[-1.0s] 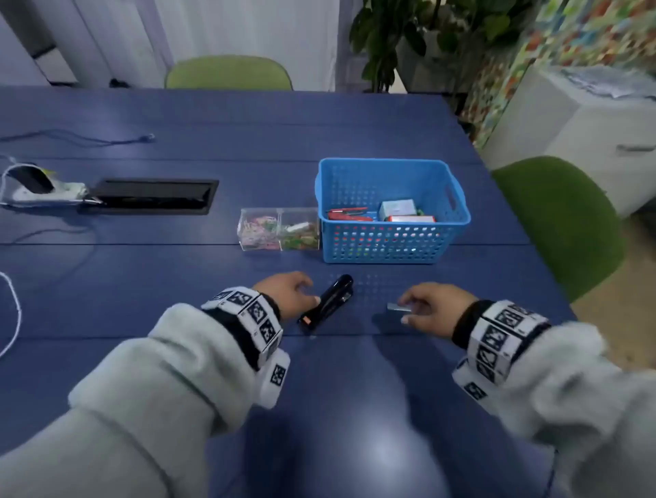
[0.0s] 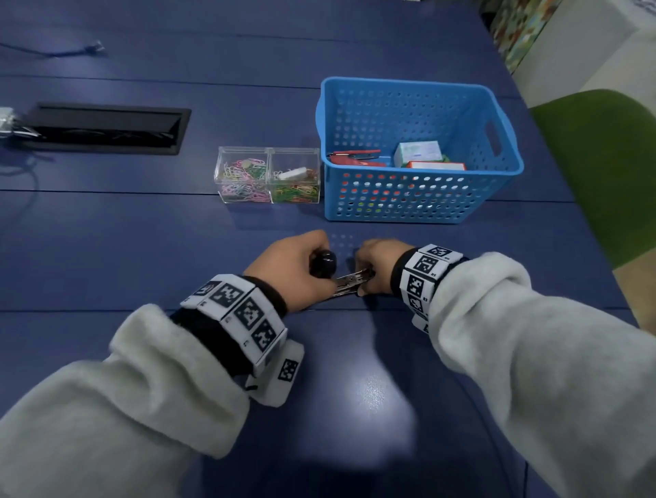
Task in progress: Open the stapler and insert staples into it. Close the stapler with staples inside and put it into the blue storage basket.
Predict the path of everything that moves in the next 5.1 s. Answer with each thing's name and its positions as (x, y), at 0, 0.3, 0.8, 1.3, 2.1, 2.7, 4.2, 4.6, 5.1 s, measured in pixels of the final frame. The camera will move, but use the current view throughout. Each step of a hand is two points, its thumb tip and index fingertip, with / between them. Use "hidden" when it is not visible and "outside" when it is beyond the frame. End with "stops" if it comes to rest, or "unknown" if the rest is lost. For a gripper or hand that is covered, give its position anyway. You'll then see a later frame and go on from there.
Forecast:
black stapler: (336, 279) (315, 288) (324, 289) (339, 292) (333, 290) (330, 291) (334, 279) (357, 270) (356, 283)
silver strip of staples: hidden hidden hidden (414, 279) (360, 277) (353, 286) (360, 273) hidden hidden
left hand: (333, 282)/(328, 265) (278, 290)/(271, 277) (299, 310)/(304, 270) (312, 300)/(333, 278) (312, 300)/(331, 278) (311, 298)/(333, 277) (311, 272)/(313, 243) (357, 286)/(361, 253) (342, 302)/(350, 268)
right hand: (356, 293)/(361, 274) (358, 299)/(364, 282) (357, 296)/(365, 278) (414, 303)/(412, 275) (366, 283)/(361, 276) (355, 290)/(351, 286) (366, 281)/(366, 273) (361, 283)/(367, 263) (367, 269)/(371, 272)

